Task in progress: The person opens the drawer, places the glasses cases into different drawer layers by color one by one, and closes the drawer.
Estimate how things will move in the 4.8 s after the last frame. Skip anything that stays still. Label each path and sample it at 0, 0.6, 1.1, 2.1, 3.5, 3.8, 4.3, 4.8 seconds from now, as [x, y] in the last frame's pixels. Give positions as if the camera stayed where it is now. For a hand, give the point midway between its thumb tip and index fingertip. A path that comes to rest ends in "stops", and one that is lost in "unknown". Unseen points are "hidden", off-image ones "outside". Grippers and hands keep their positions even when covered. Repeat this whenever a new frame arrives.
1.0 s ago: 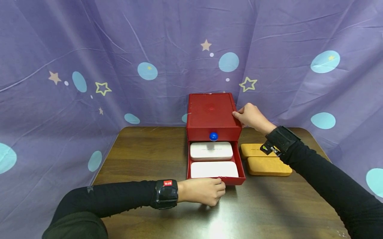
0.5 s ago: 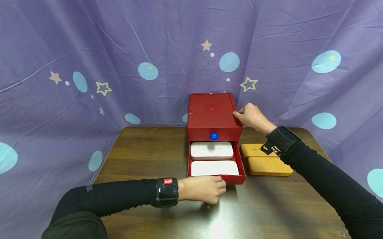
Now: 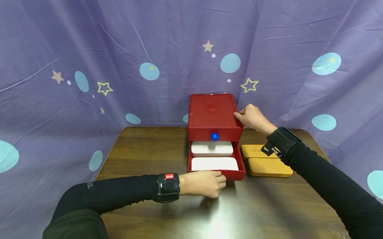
red drawer with blue knob: [217, 163] [216, 157] [216, 151] [217, 147] stops
left hand: [220, 188] [219, 171] [218, 163] [219, 159] [218, 156] [219, 157] [219, 157] [223, 161]

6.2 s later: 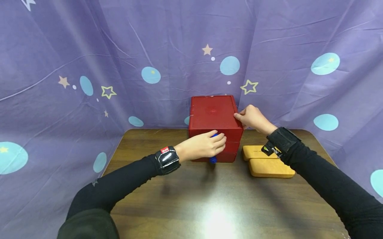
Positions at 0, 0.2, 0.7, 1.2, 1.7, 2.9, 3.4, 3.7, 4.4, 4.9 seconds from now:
red drawer with blue knob: [216, 135] [216, 135] [216, 135] [216, 135] [216, 135] [217, 142] [217, 145] [217, 148] [217, 151] [218, 153]
left hand: [225, 145] [224, 146] [224, 143] [223, 143] [222, 143] [223, 159] [224, 168] [224, 175] [225, 184] [225, 189]

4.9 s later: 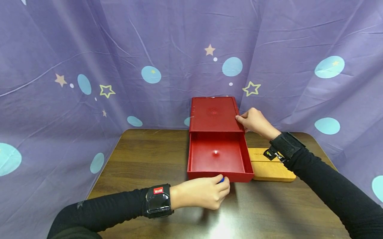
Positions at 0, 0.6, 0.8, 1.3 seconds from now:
left hand: [226, 194] [229, 194] [232, 190] [228, 151]

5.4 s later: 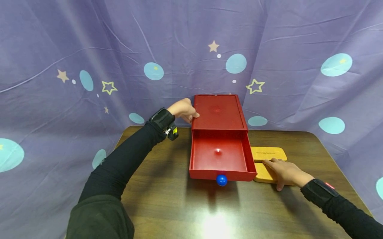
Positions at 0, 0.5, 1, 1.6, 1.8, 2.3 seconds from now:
yellow glasses case: [275, 173] [275, 174] [276, 176] [282, 161] [284, 151] [280, 125]
right hand: [275, 178] [276, 177] [275, 179] [283, 162] [283, 151] [279, 126]

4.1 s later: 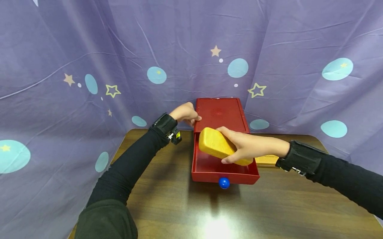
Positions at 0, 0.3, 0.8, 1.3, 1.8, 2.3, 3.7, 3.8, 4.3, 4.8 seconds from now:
yellow glasses case: [225, 147] [225, 151] [226, 158] [225, 161] stops
right hand: [221, 149] [220, 154] [222, 162] [221, 165] [221, 166] [221, 164] [226, 138] [231, 134] [260, 119] [269, 133]

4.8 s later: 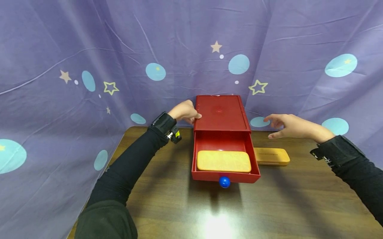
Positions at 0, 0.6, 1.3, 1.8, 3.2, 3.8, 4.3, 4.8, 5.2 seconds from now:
yellow glasses case: [271, 156] [271, 156] [270, 156] [270, 156] [273, 156] [284, 146] [288, 132] [274, 112] [260, 108]
right hand: [270, 131] [268, 152] [268, 160] [268, 160] [275, 159] [284, 150] [285, 136] [271, 116] [257, 111]

